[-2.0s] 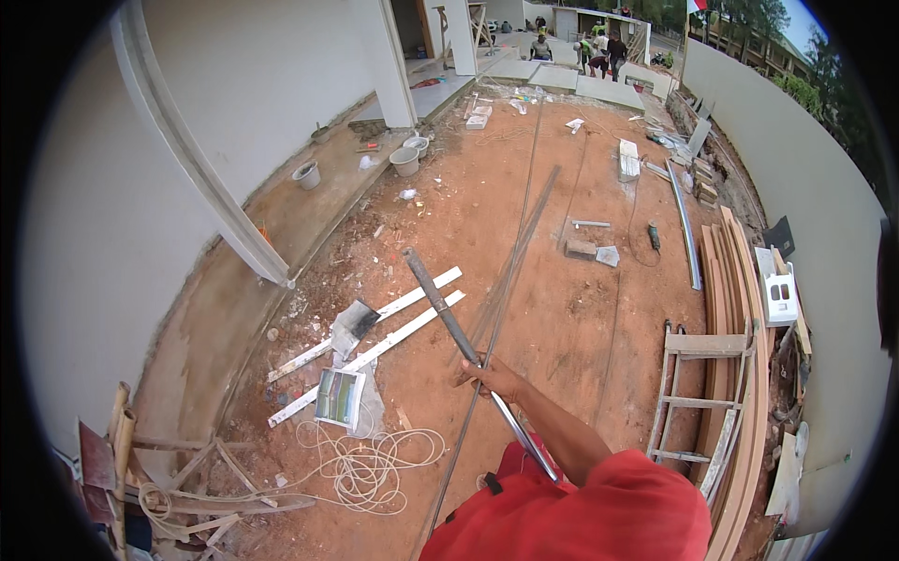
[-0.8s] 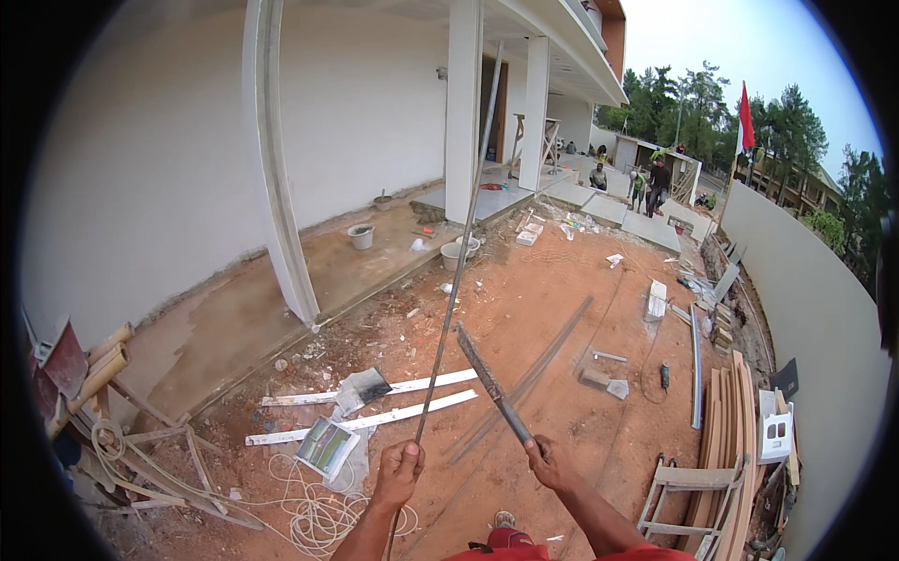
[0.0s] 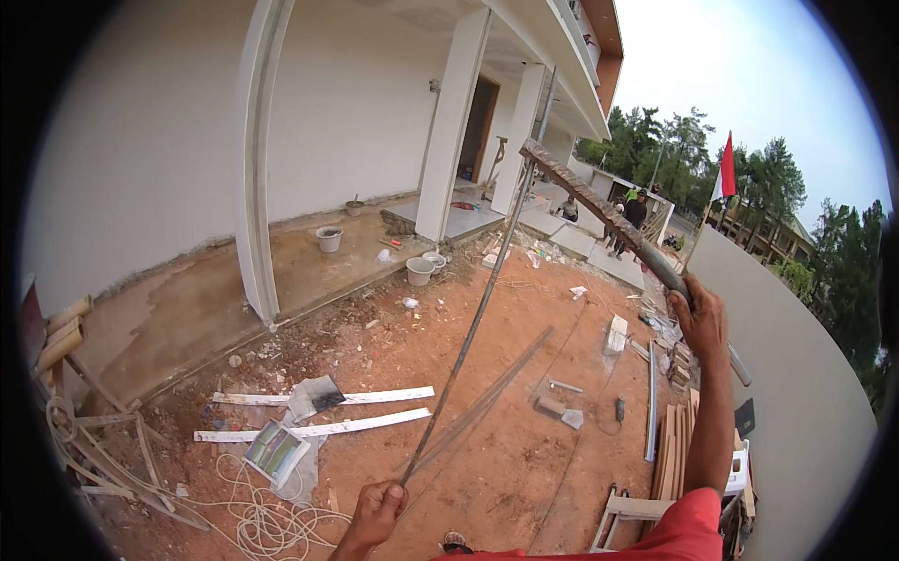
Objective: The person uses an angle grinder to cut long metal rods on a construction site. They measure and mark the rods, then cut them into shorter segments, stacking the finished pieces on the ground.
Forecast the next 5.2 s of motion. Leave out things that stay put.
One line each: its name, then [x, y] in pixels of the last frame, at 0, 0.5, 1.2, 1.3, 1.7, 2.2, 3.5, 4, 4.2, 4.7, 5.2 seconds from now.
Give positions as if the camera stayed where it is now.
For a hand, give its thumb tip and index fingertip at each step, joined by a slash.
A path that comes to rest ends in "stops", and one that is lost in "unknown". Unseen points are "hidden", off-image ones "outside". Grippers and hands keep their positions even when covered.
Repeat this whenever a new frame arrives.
metal pipe rebar bending tool: [646, 252] [609, 267] [578, 274] [576, 272] [561, 274] [595, 247] [508, 439] [537, 450] [518, 422] [504, 365] [527, 330]
long U-bent steel rod: [457, 365] [430, 348] [398, 345] [398, 345] [383, 347] [355, 311] [338, 362] [352, 408] [389, 341] [489, 328] [498, 344]
left hand: [397, 486]/[399, 512] [383, 476]/[386, 497] [368, 468]/[374, 489] [366, 468]/[372, 490] [350, 465]/[356, 487] [342, 388]/[352, 404] [327, 326]/[347, 333] [368, 424]/[373, 429] [399, 345]/[408, 354] [525, 190]/[523, 188] [387, 506]/[381, 495]
right hand: [668, 295]/[683, 289] [625, 309]/[642, 309] [591, 314]/[611, 317] [590, 314]/[608, 319] [576, 314]/[595, 321] [589, 289]/[596, 295] [503, 474]/[500, 491] [512, 486]/[521, 499] [492, 461]/[502, 472] [466, 395]/[468, 402] [509, 317]/[501, 335]

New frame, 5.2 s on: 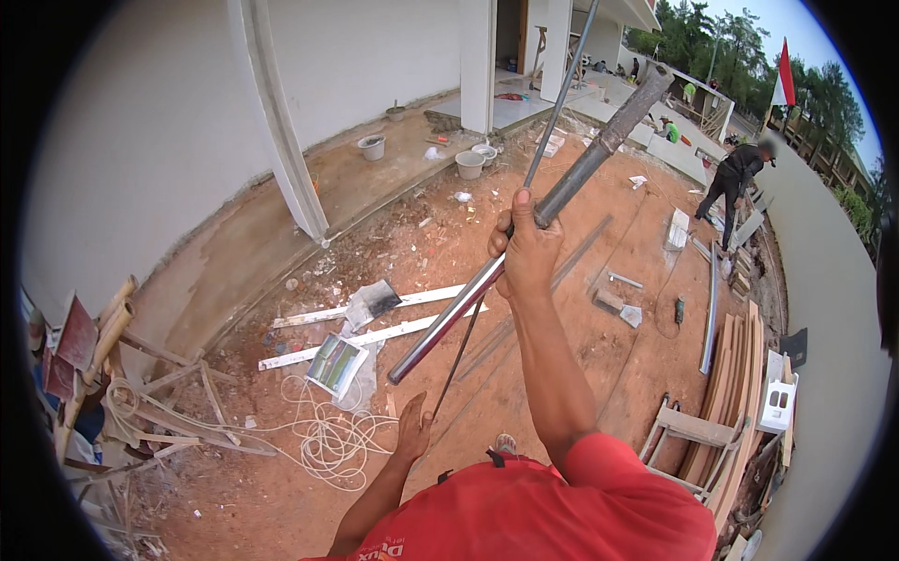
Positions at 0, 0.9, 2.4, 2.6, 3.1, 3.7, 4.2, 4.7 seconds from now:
metal pipe rebar bending tool: [548, 208] [534, 354] hidden hidden [599, 474] [595, 469] [597, 451] [614, 442]
long U-bent steel rod: [514, 224] [522, 351] [593, 306] [574, 329] [497, 355] [502, 352] [511, 314] [489, 324]
left hand: [424, 409]/[420, 397] [419, 482]/[414, 493] [600, 300]/[599, 313] [584, 329]/[579, 337] [494, 364]/[485, 369] [502, 354]/[491, 368] [509, 314]/[500, 323] [485, 324]/[477, 329]
right hand: [523, 192]/[518, 214] [529, 341]/[522, 348] [550, 542]/[555, 555] [546, 539]/[551, 553] [585, 490]/[589, 502] [582, 489]/[588, 503] [583, 471]/[584, 489] [598, 467]/[600, 481]

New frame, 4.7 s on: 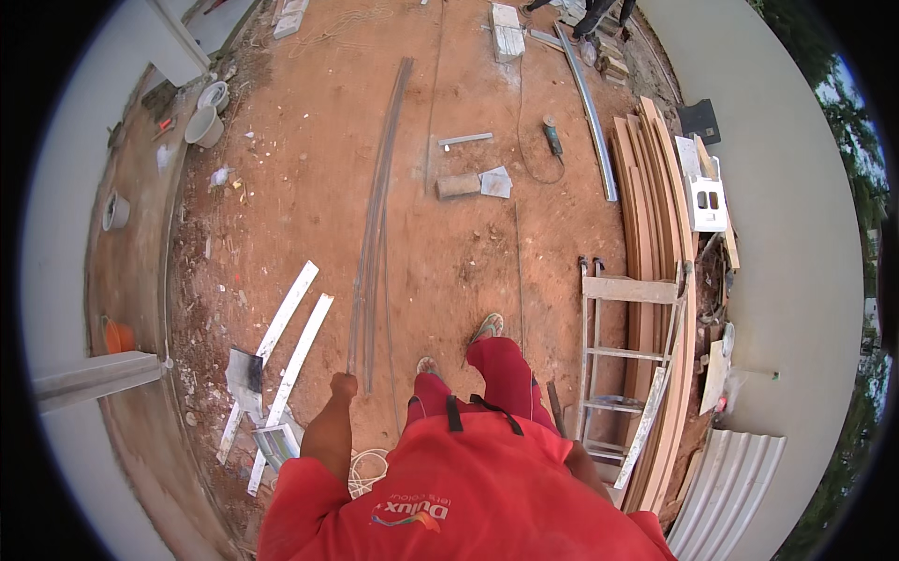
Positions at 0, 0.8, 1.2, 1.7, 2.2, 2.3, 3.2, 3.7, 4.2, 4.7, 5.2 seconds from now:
metal pipe rebar bending tool: [556, 410] [598, 299] [599, 247] [611, 196] [606, 139] [604, 135] [505, 116] [489, 115] stops
long U-bent steel rod: [351, 365] hidden hidden hidden [373, 452] [373, 452] [373, 452] [373, 452] [373, 452] [373, 452] [399, 293]
left hand: [348, 374]/[346, 380] [452, 301]/[458, 307] [505, 226]/[504, 229] [561, 207]/[562, 208] [614, 187]/[611, 191] [623, 192]/[622, 197] [531, 210]/[534, 212] [455, 256]/[455, 259] [423, 252]/[413, 256] [387, 267]/[370, 265] [392, 262]/[390, 262]
right hand: [552, 453]/[560, 459] [597, 322]/[607, 331] [602, 270]/[614, 277] [625, 225]/[636, 227] [622, 155]/[631, 157] [616, 149]/[625, 152] [507, 121]/[513, 117] [493, 118]/[492, 114] [523, 236]/[516, 242] [521, 235]/[518, 242] [512, 228]/[507, 232]

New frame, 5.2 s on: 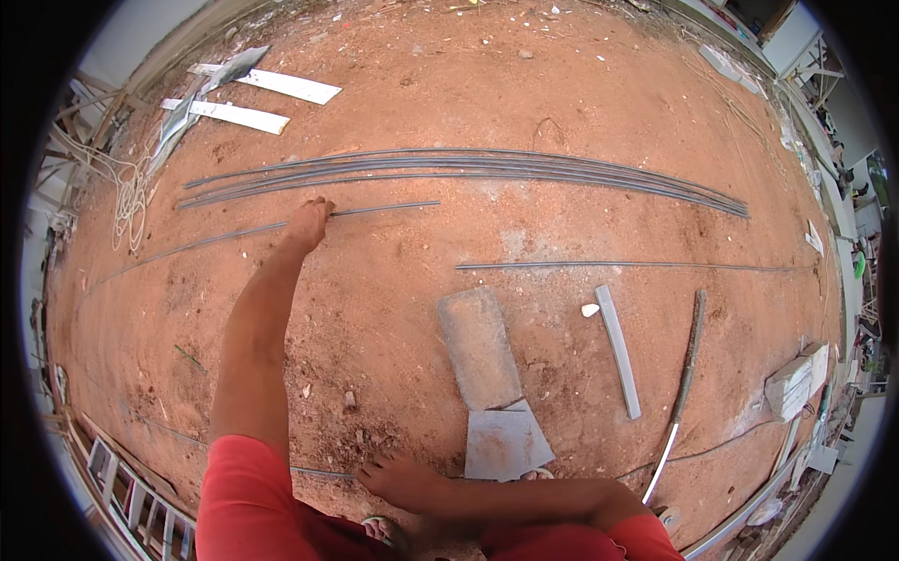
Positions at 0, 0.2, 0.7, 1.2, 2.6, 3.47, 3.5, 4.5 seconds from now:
long U-bent steel rod: [253, 231] [283, 224] [505, 376] [479, 356] [380, 313] [342, 333] [336, 335] [447, 391]
left hand: [323, 218]/[324, 215] [382, 210]/[379, 208] [593, 364]/[584, 316] [613, 343]/[594, 329] [370, 423]/[385, 321] [516, 361]/[496, 347] [515, 360]/[493, 346] [681, 335]/[667, 286]
right hand: [378, 485]/[367, 473] [456, 434]/[447, 423] [661, 343]/[658, 332] [651, 350]/[658, 344] [630, 280]/[623, 319] [748, 316]/[733, 286] [747, 323]/[730, 283] [621, 333]/[596, 324]

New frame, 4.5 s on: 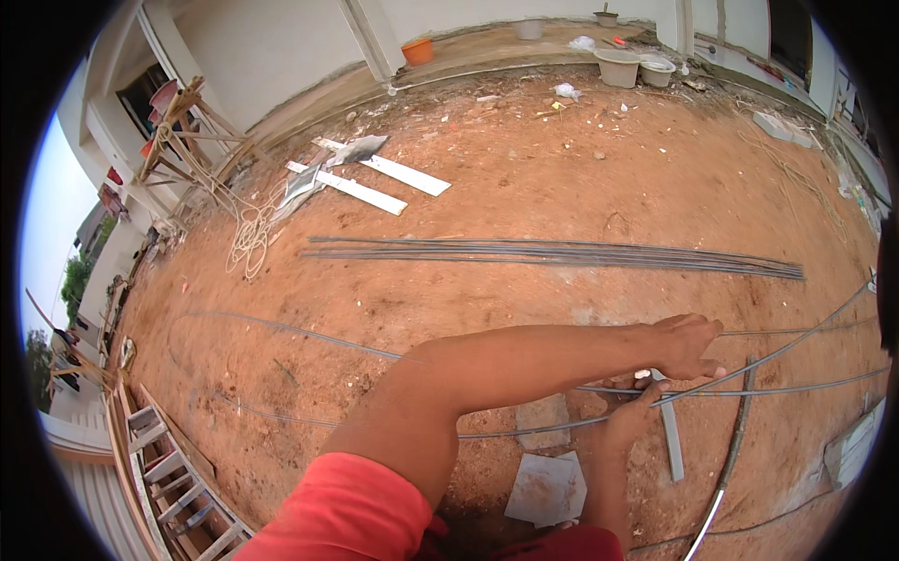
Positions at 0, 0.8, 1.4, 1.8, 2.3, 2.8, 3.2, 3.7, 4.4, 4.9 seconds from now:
long U-bent steel rod: [513, 432] [657, 381] [681, 403] [658, 309] [574, 303] [506, 297] [641, 319] stops
short straight steel rod: [773, 331] [773, 331] [773, 331] [773, 331] [773, 331] [773, 331] [773, 331] [760, 330] [775, 415] [758, 475]
short gray metal bar: [671, 428] [671, 428] [671, 428] [671, 428] [678, 416] [664, 374] [674, 406] [670, 406] [677, 420] [677, 420]
left hand: [714, 377]/[704, 338] [375, 420]/[371, 421] [474, 430]/[459, 426] [519, 415]/[515, 406] [489, 314]/[481, 311] [494, 315]/[488, 315] [550, 324]/[547, 321] [601, 332]/[598, 327] [597, 454]/[579, 457] [609, 510]/[602, 508]
right hand: [664, 382]/[645, 378] [793, 365]/[776, 373] [826, 331]/[823, 339] [784, 358]/[803, 357] [679, 423]/[682, 395] [639, 411]/[646, 398] [652, 466]/[661, 460] [656, 458]/[665, 456] [751, 410]/[740, 414] [765, 463]/[751, 464]

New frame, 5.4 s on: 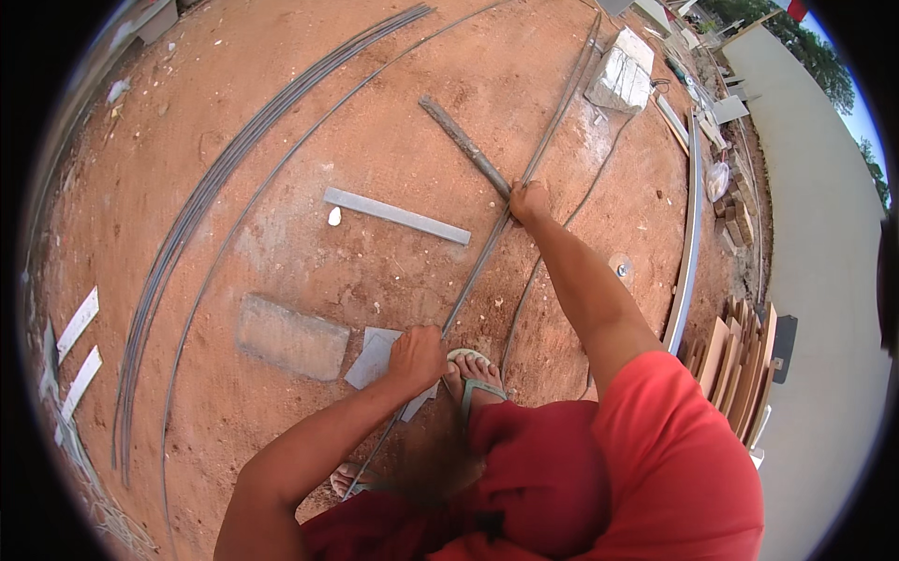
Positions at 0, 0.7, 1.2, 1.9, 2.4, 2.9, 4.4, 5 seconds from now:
short straight steel rod: [523, 185] [510, 165] [463, 142] [440, 113] [434, 132] stops
left hand: [445, 346]/[434, 348] [422, 329]/[413, 334] [349, 313]/[342, 318] [257, 371]/[253, 376] [276, 384]/[272, 389] stops
right hand: [514, 179]/[518, 198] [503, 163]/[510, 179] [390, 302]/[388, 298] [357, 185]/[345, 196] [353, 216]/[353, 232] [355, 219]/[352, 238] [357, 216]/[360, 223] [375, 200]/[378, 208]

